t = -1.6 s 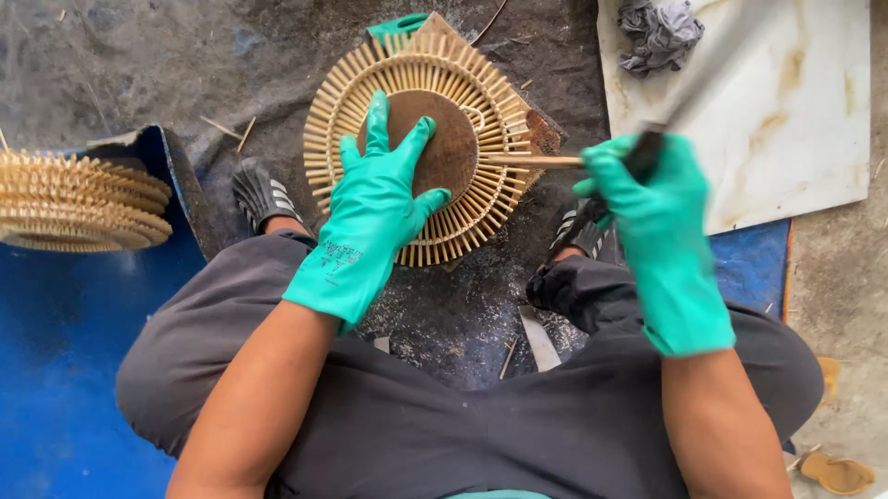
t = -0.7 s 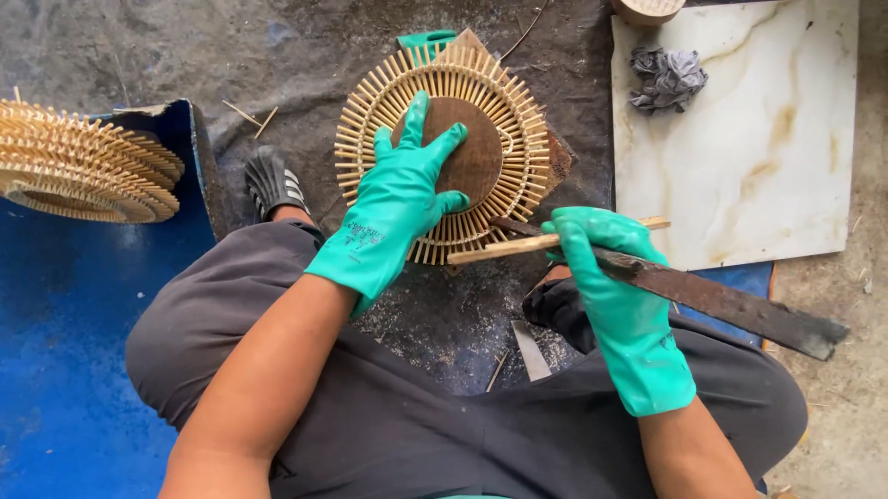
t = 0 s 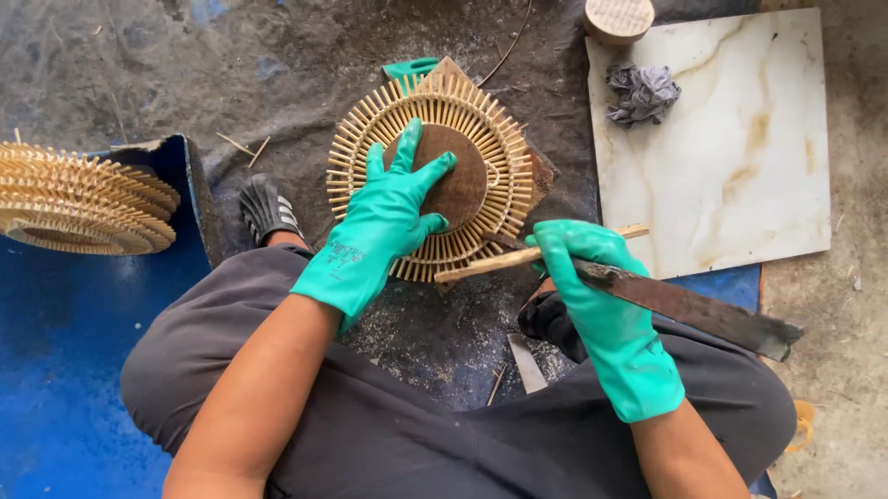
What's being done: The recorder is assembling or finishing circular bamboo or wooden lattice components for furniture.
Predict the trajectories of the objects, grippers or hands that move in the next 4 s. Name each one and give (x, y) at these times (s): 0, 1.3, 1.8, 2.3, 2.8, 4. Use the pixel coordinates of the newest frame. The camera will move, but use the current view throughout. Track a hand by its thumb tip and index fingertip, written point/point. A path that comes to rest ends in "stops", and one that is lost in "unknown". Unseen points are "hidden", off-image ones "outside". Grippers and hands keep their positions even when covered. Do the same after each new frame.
long dark metal blade: (652, 292) (663, 259) (648, 297) (652, 292) (659, 278) (618, 175)
flat bamboo stick: (541, 254) (548, 245) (543, 254) (546, 251) (554, 248) (568, 195)
right hand: (553, 249)/(550, 238) (569, 230)/(564, 222) (552, 253)/(551, 241) (562, 249)/(552, 240) (573, 243)/(565, 231) (563, 184)/(584, 194)

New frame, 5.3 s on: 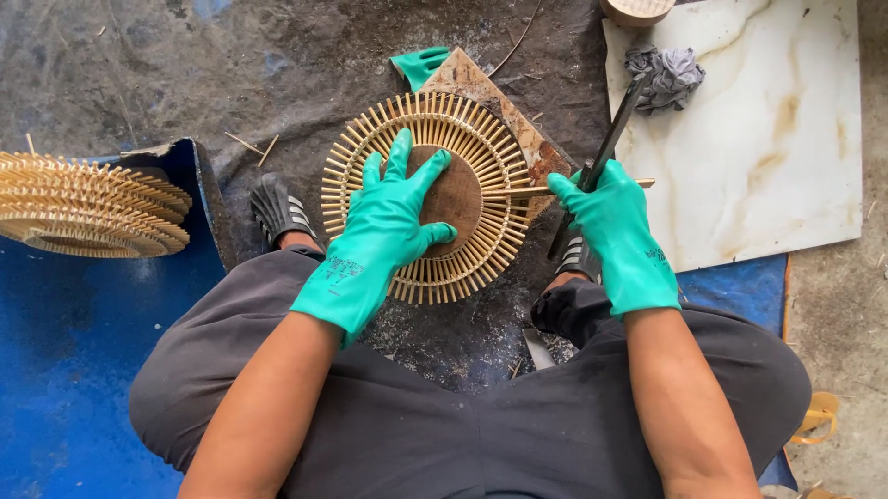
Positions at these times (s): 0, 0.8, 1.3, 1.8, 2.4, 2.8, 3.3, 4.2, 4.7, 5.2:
round bamboo lattice wheel with wooden hub: (425, 198) (420, 188) (425, 180) (426, 182) (425, 182) (433, 177) (427, 184) (432, 180) (436, 185) (439, 186)
long dark metal blade: (599, 164) (592, 161) (599, 158) (612, 163) (602, 170) (610, 166) (542, 369) (527, 361) (583, 310) (600, 201)
flat bamboo stick: (562, 189) (559, 189) (561, 185) (570, 187) (565, 197) (569, 187) (528, 334) (508, 322) (535, 283) (561, 200)
left hand: (449, 242)/(442, 157) (453, 230)/(422, 153) (460, 227)/(436, 146) (455, 234)/(443, 151) (448, 231)/(446, 157) (457, 233)/(463, 167) (464, 224)/(452, 142) (458, 233)/(463, 170) (451, 238)/(476, 185) (459, 239)/(460, 161)
right hand: (553, 180)/(576, 186) (546, 180)/(573, 188) (552, 174)/(580, 180) (558, 179)/(584, 188) (555, 186)/(583, 199) (562, 177)/(587, 192) (533, 301)/(507, 289) (515, 295)/(490, 286) (569, 262)/(557, 243) (565, 196)/(589, 191)

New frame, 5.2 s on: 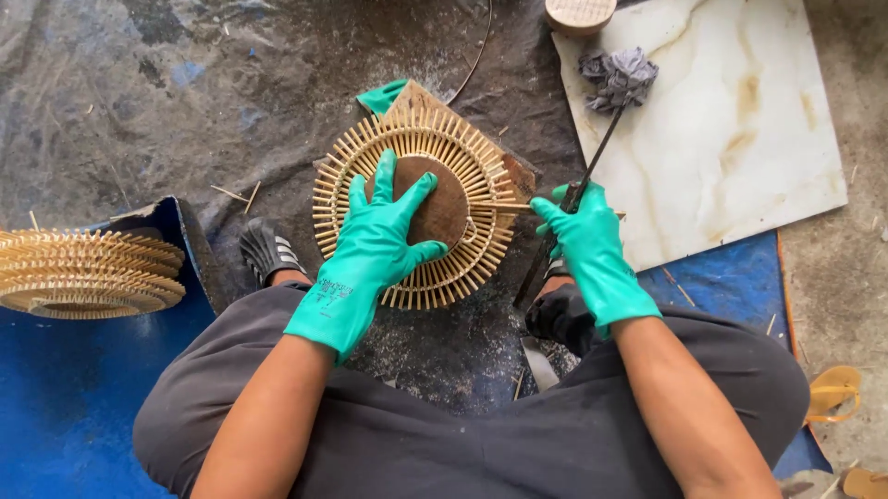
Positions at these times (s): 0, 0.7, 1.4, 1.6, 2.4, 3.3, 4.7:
round bamboo lattice wheel with wooden hub: (413, 209) (412, 206) (415, 219) (415, 215) (413, 213) (405, 216) (392, 211)
long dark metal blade: (572, 204) (539, 372) (542, 372) (571, 284) (566, 196) (556, 185) (538, 181)
flat bamboo stick: (534, 208) (505, 317) (517, 333) (523, 258) (542, 201) (539, 201) (524, 194)
left hand: (439, 258)/(430, 184) (442, 254)/(427, 180) (424, 269)/(445, 199) (415, 263)/(448, 212) (434, 257)/(423, 183) (429, 261)/(412, 185) (425, 254)/(398, 177)
right hand: (537, 203)/(561, 195) (526, 292)/(502, 294) (517, 297)/(494, 301) (553, 248)/(546, 246) (542, 203)/(554, 188) (532, 203)/(548, 189) (514, 196)/(530, 187)

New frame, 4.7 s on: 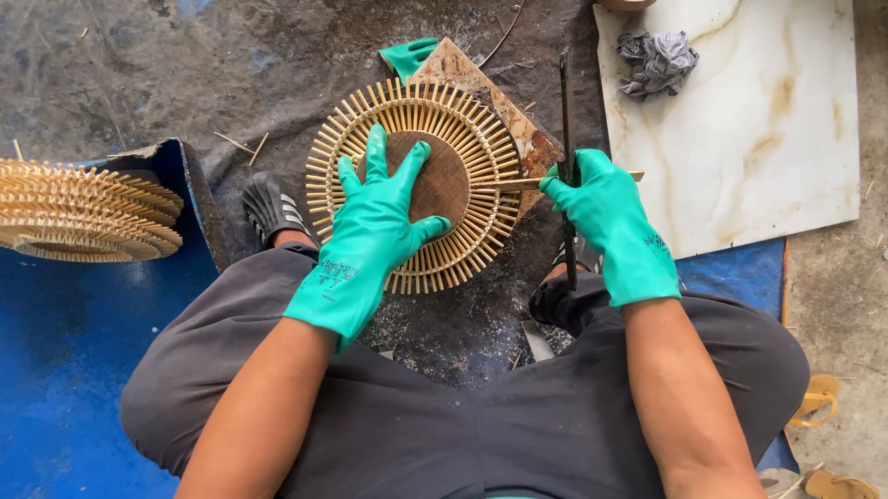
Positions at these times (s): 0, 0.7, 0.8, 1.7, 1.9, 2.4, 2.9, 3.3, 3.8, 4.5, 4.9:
round bamboo lattice wheel with wooden hub: (413, 186) (410, 183) (410, 183) (405, 184) (407, 182) (408, 178) (410, 180) (415, 176) (449, 184) (450, 186) (556, 196)
long dark metal blade: (569, 169) (571, 177) (607, 169) (641, 261) (665, 268) (697, 235) (601, 160) (611, 156) (613, 154) (533, 181) (605, 116)
flat bamboo stick: (552, 182) (555, 183) (568, 170) (494, 240) (509, 240) (510, 230) (544, 193) (544, 184) hidden hidden hidden
left hand: (444, 235)/(423, 149) (443, 231)/(430, 152) (443, 233)/(429, 151) (436, 232)/(437, 158) (436, 236)/(440, 164) (427, 240)/(442, 170) (438, 227)/(430, 151) (432, 229)/(436, 152) (411, 195)/(376, 132) (350, 156)/(357, 174) (560, 260)/(568, 212)
right hand: (542, 183)/(560, 175) (546, 190)/(566, 181) (564, 184)/(577, 174) (517, 234)/(509, 215) (529, 232)/(517, 218) (545, 221)/(538, 203) (543, 183)/(555, 191) (554, 179)/(565, 184) (568, 171)/(562, 181) (509, 184)/(510, 176) (569, 169)/(547, 149)

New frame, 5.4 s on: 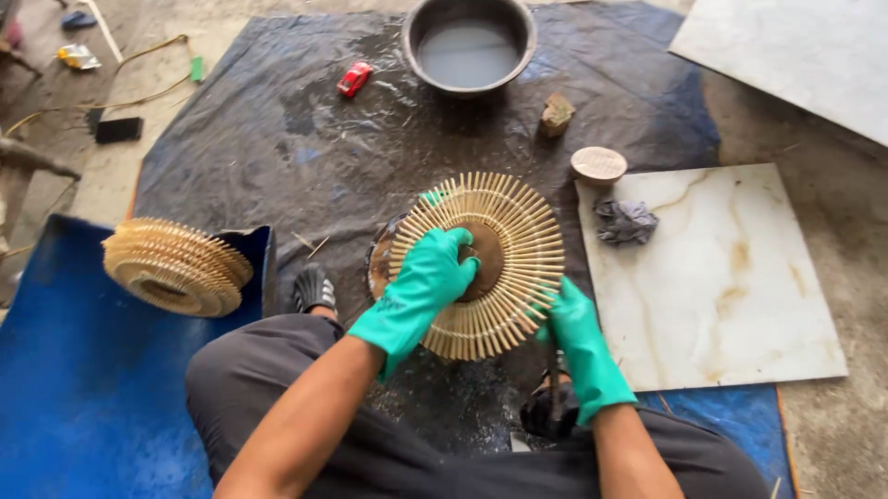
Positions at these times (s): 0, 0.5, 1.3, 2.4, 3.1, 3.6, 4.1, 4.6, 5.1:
round bamboo lattice wheel with wooden hub: (476, 265) (425, 261) (433, 261) stops
left hand: (478, 260)/(470, 240) (465, 292)/(444, 221) (456, 306)/(465, 230) (462, 292)/(439, 226) (457, 286)/(444, 226) (467, 288)/(450, 238) (464, 284)/(453, 233) stops
right hand: (551, 292)/(541, 281) (545, 329)/(553, 297) (537, 338)/(532, 312) stops

